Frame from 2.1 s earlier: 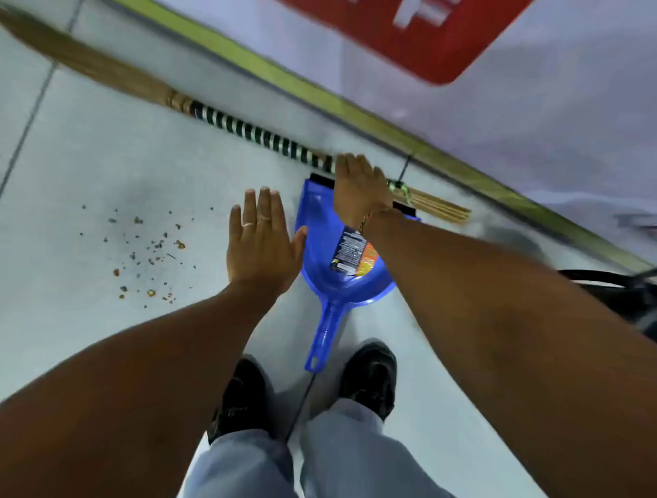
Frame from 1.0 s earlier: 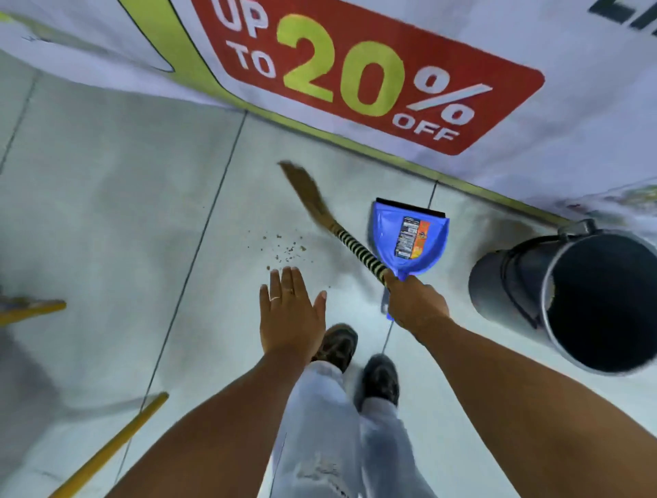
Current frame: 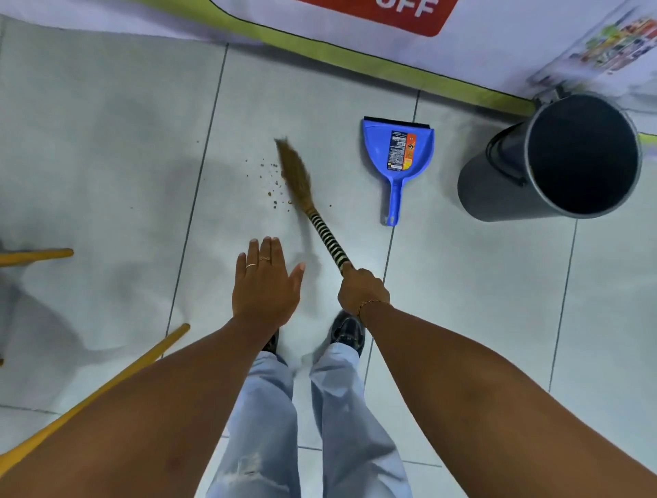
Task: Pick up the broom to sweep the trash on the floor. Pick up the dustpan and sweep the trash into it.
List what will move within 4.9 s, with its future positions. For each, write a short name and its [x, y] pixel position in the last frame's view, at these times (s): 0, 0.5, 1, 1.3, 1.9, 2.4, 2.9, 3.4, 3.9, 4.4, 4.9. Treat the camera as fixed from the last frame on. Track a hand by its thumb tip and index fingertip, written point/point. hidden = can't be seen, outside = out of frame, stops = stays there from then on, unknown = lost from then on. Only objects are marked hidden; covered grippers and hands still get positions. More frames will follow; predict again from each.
straw broom with striped handle: [325, 234] [347, 280] [267, 261] [258, 235] [306, 270] [333, 213] [409, 146] [460, 154] [436, 166] [399, 138] [324, 181]
blue plastic dustpan: [397, 154] [397, 154] [397, 154] [397, 154] [397, 154] [397, 154] [397, 154] [400, 145] [382, 161] [313, 158] [238, 190]
pile of brown trash crumbs: [273, 185] [273, 185] [267, 183] [243, 179] [243, 179] [268, 165] stops
left hand: [297, 266]/[268, 240] [282, 264]/[256, 232] [218, 271]/[196, 241] [207, 271]/[183, 242] [248, 269]/[224, 245] [298, 226]/[271, 201] [377, 192]/[344, 176] [421, 193]/[398, 182] [398, 202]/[387, 202] [335, 207]/[310, 200] [216, 236]/[199, 220]
right hand: [350, 286]/[349, 265] [334, 337]/[340, 327] [255, 307]/[261, 304] [250, 305]/[264, 284] [345, 309]/[342, 292] [379, 243]/[365, 225] [459, 240]/[455, 220] [468, 208]/[476, 201] [443, 226]/[450, 213] [418, 183]/[427, 181] [325, 208]/[339, 196]

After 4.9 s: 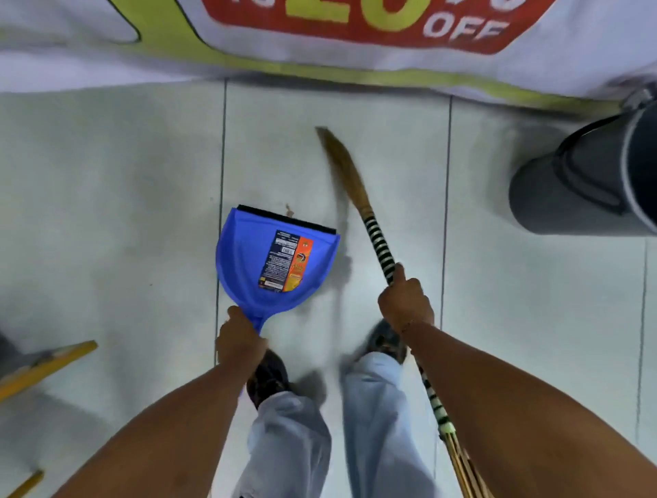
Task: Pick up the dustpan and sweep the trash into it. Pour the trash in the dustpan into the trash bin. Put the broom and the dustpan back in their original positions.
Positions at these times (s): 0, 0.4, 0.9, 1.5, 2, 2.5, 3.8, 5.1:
straw broom with striped handle: [381, 247] [365, 286] [362, 313] [350, 285] [323, 297] [361, 242] [608, 228] [344, 123]
blue plastic dustpan: [273, 263] [253, 262] [248, 256] [225, 265] [203, 278] [251, 241] outside [329, 183]
pile of brown trash crumbs: [288, 211] [288, 211] [251, 251] [227, 262] [210, 277] [250, 235] hidden hidden
left hand: [266, 339]/[241, 319] [219, 316]/[211, 296] [210, 305]/[202, 280] [184, 328]/[175, 302] [181, 339]/[166, 319] [238, 324]/[219, 309] outside [346, 234]/[330, 229]
right hand: [389, 284]/[400, 262] [374, 323]/[384, 303] [386, 357]/[393, 338] [363, 322]/[374, 305] [358, 324]/[360, 304] [377, 311]/[391, 274] [648, 300]/[636, 265] [415, 145]/[400, 127]

